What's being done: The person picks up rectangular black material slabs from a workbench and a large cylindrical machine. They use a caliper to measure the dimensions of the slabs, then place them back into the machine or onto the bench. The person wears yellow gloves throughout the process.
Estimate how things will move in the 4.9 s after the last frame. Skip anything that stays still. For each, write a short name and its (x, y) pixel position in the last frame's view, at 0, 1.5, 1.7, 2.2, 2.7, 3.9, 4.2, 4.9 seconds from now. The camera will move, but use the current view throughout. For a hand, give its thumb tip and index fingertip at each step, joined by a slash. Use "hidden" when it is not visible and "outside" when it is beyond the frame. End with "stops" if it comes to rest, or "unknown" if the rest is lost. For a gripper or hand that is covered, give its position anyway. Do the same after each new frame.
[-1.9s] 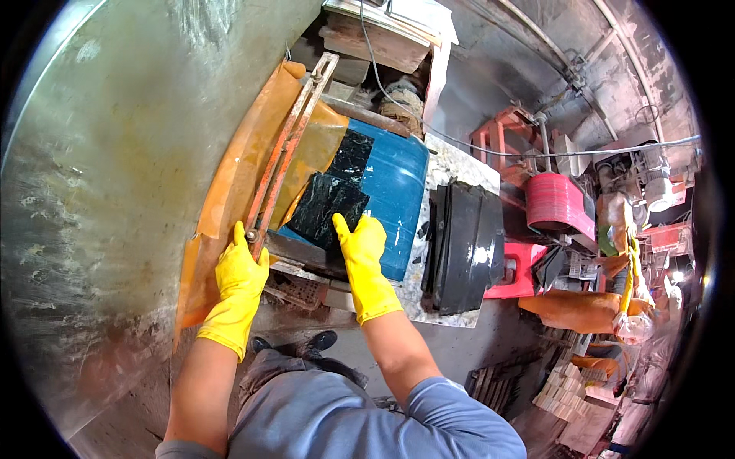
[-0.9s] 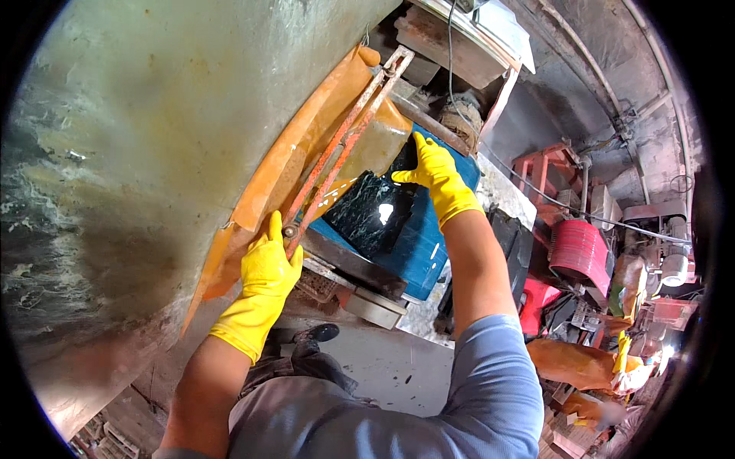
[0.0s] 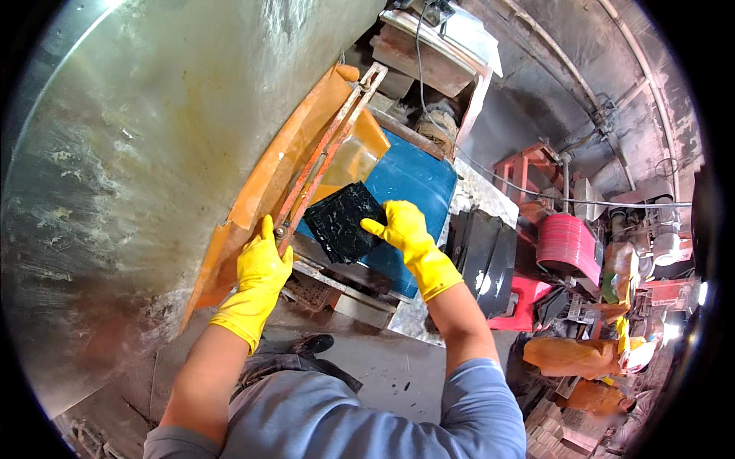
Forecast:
black marbled rectangular slab: (342, 226) (374, 356) (369, 386) (266, 385) (245, 417) outside outside outside
black marbled rectangular slab: (347, 219) (384, 372) (378, 412) (263, 410) (241, 441) outside outside outside
left hand: (288, 250)/(264, 216) (295, 242)/(276, 207) (343, 354)/(345, 318) (268, 354)/(277, 375) (255, 396)/(262, 408) outside outside outside
right hand: (368, 224)/(384, 200) (376, 356)/(379, 342) (367, 385)/(372, 372) (239, 410)/(260, 396) (218, 436)/(241, 421) outside outside outside

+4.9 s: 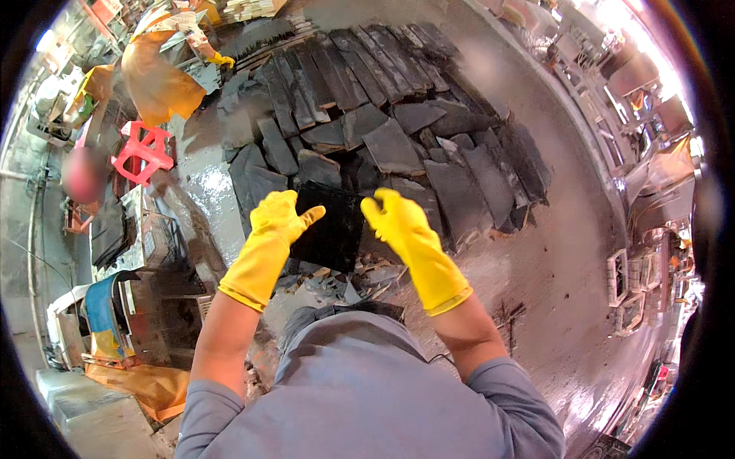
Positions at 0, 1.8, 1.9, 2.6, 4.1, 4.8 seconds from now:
left hand: (322, 210)/(288, 194) outside outside outside outside outside
right hand: (362, 205)/(378, 199) outside outside outside outside outside

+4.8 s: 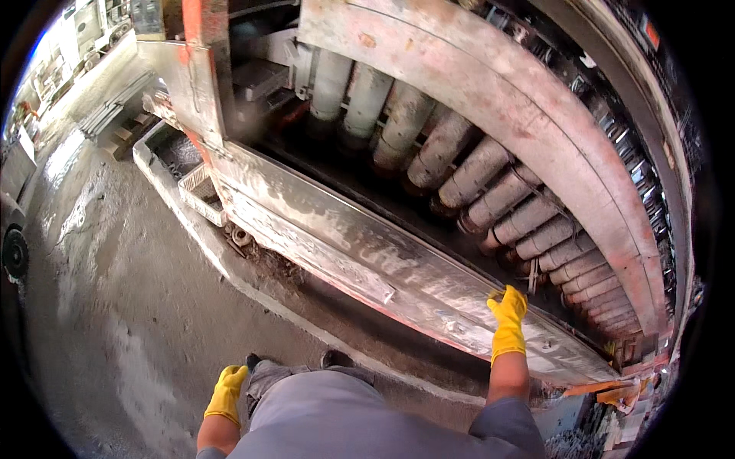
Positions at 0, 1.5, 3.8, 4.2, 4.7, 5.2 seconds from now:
left hand: (246, 368)/(240, 369) (206, 353)/(203, 354) (130, 40)/(132, 19) (129, 344)/(126, 349) (98, 250)/(99, 252) (157, 188)/(167, 190)
right hand: (489, 302)/(510, 284) (413, 265)/(431, 248) (298, 203)/(330, 190) (313, 196)/(330, 170) (168, 228)/(185, 219) (209, 347)/(228, 350)

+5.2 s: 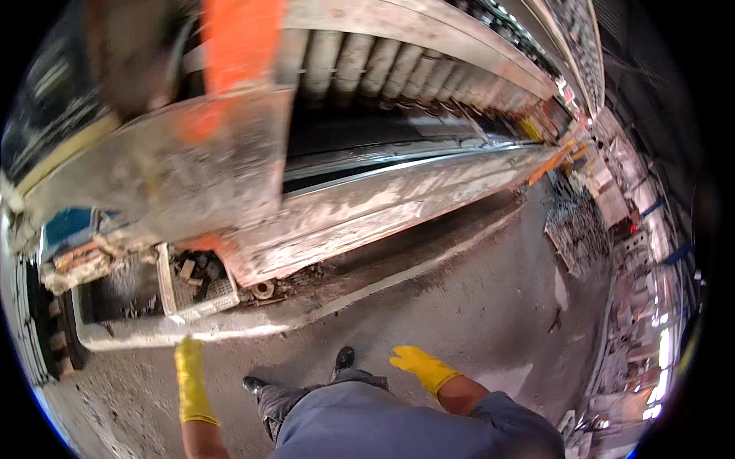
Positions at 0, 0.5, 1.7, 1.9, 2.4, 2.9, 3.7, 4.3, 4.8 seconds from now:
left hand: (178, 344)/(182, 333) (310, 172)/(295, 161) (267, 219)/(251, 213) (282, 207)/(263, 203) (294, 201)/(273, 196) (283, 212)/(266, 203) (291, 204)/(274, 197) (283, 215)/(265, 209) (274, 218)/(257, 214)
right hand: (391, 364)/(394, 350) (462, 316)/(461, 308) (388, 129)/(388, 116) (387, 128)/(388, 121) (383, 128)/(383, 124) (390, 129)/(388, 122) (390, 128)/(390, 121) (383, 132)/(380, 125) (388, 127)/(394, 120)

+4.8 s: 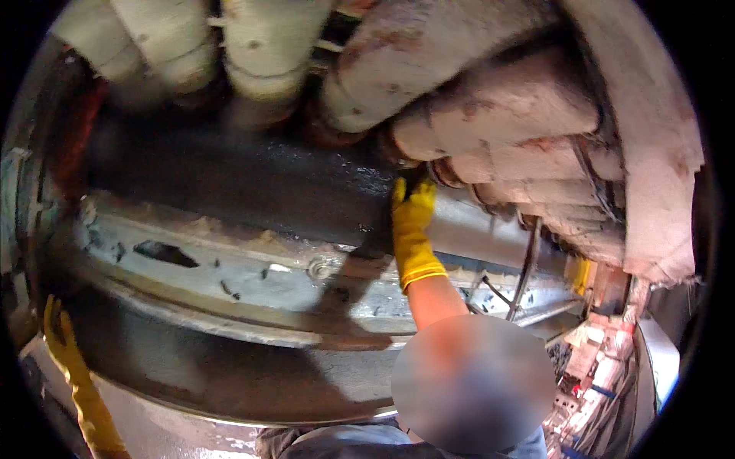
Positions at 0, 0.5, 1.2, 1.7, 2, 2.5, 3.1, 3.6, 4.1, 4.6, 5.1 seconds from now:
left hand: (59, 314)/(51, 296) (71, 319)/(55, 300) (71, 309)/(57, 292) (75, 309)/(59, 293) (76, 309)/(59, 293) (78, 312)/(59, 297) (75, 315)/(62, 300) (69, 310)/(58, 290) (72, 314)/(57, 295) (74, 315)/(58, 296) (68, 310)/(54, 291)
right hand: (400, 179)/(422, 174) (380, 169)/(414, 161) (396, 213)/(422, 199) (394, 211)/(421, 210) (318, 196)/(346, 188) (139, 160)/(170, 145) (125, 192)/(137, 155) (407, 173)/(416, 162) (411, 157)/(421, 144) (403, 156)/(418, 145) (363, 156)/(380, 140)

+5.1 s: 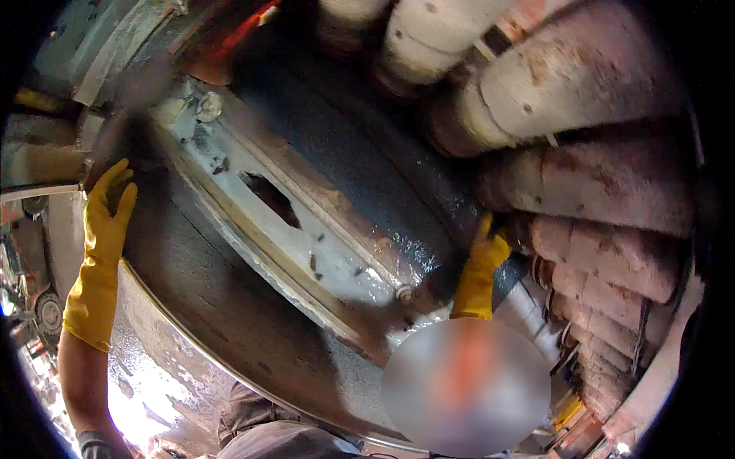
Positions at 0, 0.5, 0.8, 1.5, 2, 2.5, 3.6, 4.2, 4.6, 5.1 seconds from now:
left hand: (129, 190)/(123, 162) (129, 200)/(121, 169) (137, 194)/(130, 165) (134, 200)/(125, 171) (137, 199)/(126, 168) stops
right hand: (482, 214)/(501, 208) (440, 162)/(459, 159) (409, 129)/(445, 128) (462, 180)/(488, 173) (408, 131)/(444, 121) (349, 85)/(395, 71) (316, 92)/(350, 63) (334, 87)/(383, 66) (356, 106)/(396, 86) (344, 86)/(390, 69)

